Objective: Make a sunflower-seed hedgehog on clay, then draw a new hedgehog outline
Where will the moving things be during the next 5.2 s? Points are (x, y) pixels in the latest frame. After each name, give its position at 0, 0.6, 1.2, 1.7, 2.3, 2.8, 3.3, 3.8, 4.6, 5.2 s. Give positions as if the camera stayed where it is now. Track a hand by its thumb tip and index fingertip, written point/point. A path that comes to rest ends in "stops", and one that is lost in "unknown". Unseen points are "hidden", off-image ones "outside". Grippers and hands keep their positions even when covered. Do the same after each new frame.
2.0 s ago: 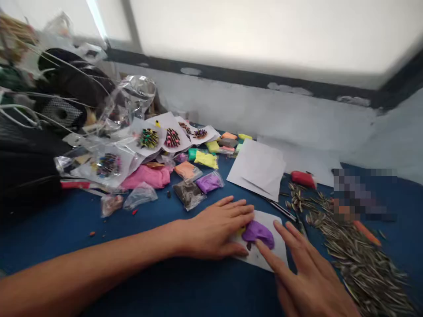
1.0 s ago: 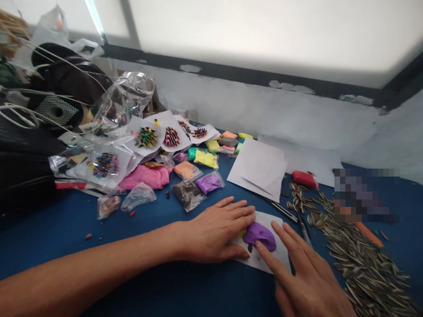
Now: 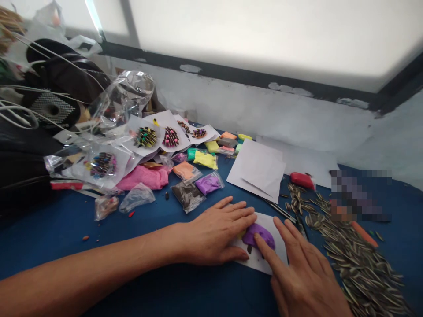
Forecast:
right hand: (276, 264)/(256, 234) (280, 262)/(258, 236) (265, 253)/(258, 229) (269, 264)/(261, 238) (269, 269)/(262, 240) (267, 268)/(263, 241) (273, 269)/(270, 245) (281, 250)/(268, 244) (296, 254)/(279, 257) (287, 252)/(260, 234)

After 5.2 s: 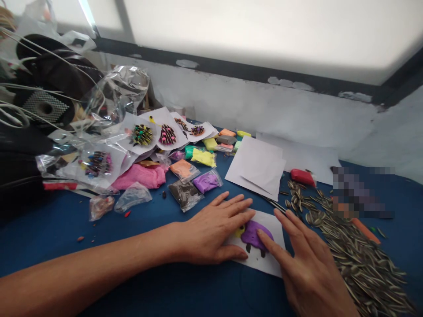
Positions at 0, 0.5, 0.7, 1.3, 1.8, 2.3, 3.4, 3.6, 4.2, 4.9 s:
left hand: (247, 261)/(258, 214) (246, 265)/(254, 215) (246, 265)/(253, 214) (245, 262)/(250, 209) stops
right hand: (287, 250)/(260, 232) (293, 253)/(256, 229) (283, 251)/(252, 232) (290, 252)/(256, 226) (276, 236)/(246, 222) (276, 238)/(247, 220) (277, 255)/(247, 239) (272, 258)/(247, 249) (265, 257)/(243, 243) (260, 256)/(242, 240)

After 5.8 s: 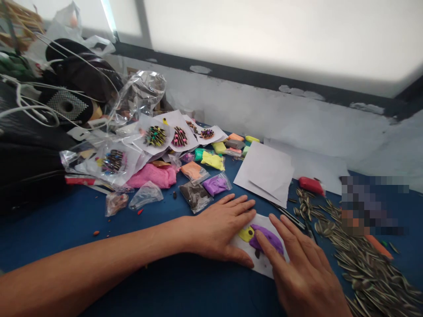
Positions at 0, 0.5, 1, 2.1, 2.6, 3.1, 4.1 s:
right hand: (273, 256)/(257, 235) (277, 249)/(255, 228) (284, 252)/(259, 230) (290, 249)/(267, 229) (291, 262)/(268, 238) (280, 261)/(261, 240) (288, 265)/(267, 244)

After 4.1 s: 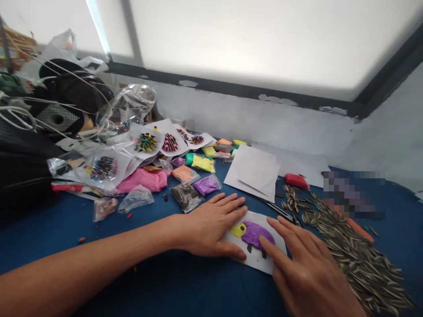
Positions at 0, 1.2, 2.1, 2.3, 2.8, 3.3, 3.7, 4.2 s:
right hand: (278, 252)/(258, 235) (298, 256)/(269, 232) (267, 258)/(247, 237) (269, 259)/(246, 241) (263, 255)/(244, 241) (266, 258)/(246, 236) (260, 260)/(241, 239) (264, 256)/(245, 234)

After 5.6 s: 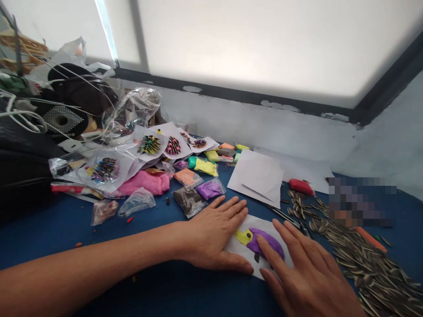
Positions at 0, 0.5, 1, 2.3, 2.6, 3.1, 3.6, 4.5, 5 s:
white paper card with purple and yellow clay hedgehog: (262, 247) (262, 247) (262, 247) (262, 247) (262, 247) (262, 247) (262, 247) (264, 258) (268, 262)
right hand: (269, 264)/(258, 235) (268, 270)/(264, 237) (273, 277)/(270, 242) (282, 281)/(276, 243) (279, 296)/(265, 252) (273, 287)/(264, 250) (298, 254)/(306, 275) (299, 255)/(285, 245) (327, 239)/(313, 231)

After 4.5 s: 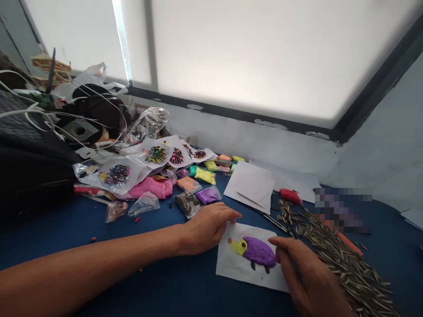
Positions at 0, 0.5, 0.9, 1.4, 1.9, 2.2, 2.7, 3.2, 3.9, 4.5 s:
left hand: (223, 223)/(241, 219) (253, 260)/(252, 222) (251, 301)/(259, 228) (260, 295)/(264, 228) (256, 290)/(261, 226) (255, 288)/(259, 228) (256, 288)/(259, 231) (255, 288)/(258, 230) (237, 267)/(257, 223) (225, 219)/(228, 224)
right hand: (281, 250)/(270, 243) (302, 236)/(293, 231) (292, 219)/(292, 219) (273, 209)/(274, 201) (279, 209)/(280, 199) (310, 219)/(314, 215) (307, 232)/(308, 224) unknown

